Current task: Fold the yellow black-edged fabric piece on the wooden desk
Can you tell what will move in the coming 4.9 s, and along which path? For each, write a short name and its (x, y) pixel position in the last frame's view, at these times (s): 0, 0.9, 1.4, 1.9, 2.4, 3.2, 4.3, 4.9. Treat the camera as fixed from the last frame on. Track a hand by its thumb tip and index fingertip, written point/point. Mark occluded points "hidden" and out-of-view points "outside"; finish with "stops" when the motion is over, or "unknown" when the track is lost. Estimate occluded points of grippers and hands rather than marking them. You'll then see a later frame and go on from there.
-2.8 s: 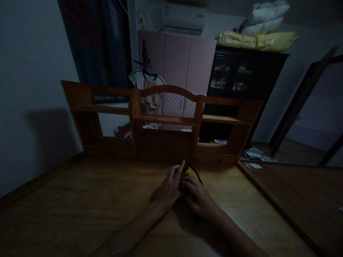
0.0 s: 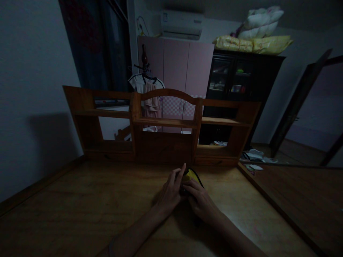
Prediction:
yellow black-edged fabric piece: (191, 181) (191, 182) (192, 185) (192, 188) (191, 182) (194, 191) (190, 183) (190, 183)
right hand: (191, 197)/(179, 188) (192, 197)/(180, 183) (196, 199)/(183, 190) (197, 197)/(184, 191) (196, 196)/(181, 185) (198, 202)/(186, 185) (189, 192)/(179, 187) (193, 196)/(179, 184)

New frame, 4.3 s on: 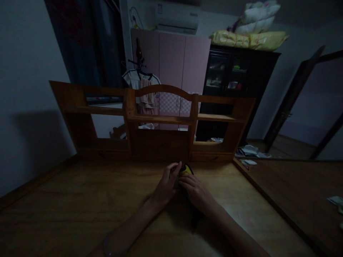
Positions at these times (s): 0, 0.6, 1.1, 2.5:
yellow black-edged fabric piece: (186, 178) (186, 179) (187, 185) (185, 190)
left hand: (177, 182)/(180, 165) (180, 182)/(178, 161) (183, 185)/(177, 161) (183, 177)/(178, 170)
right hand: (185, 188)/(174, 183) (189, 192)/(175, 180) (190, 193)/(180, 180) (190, 182)/(182, 171)

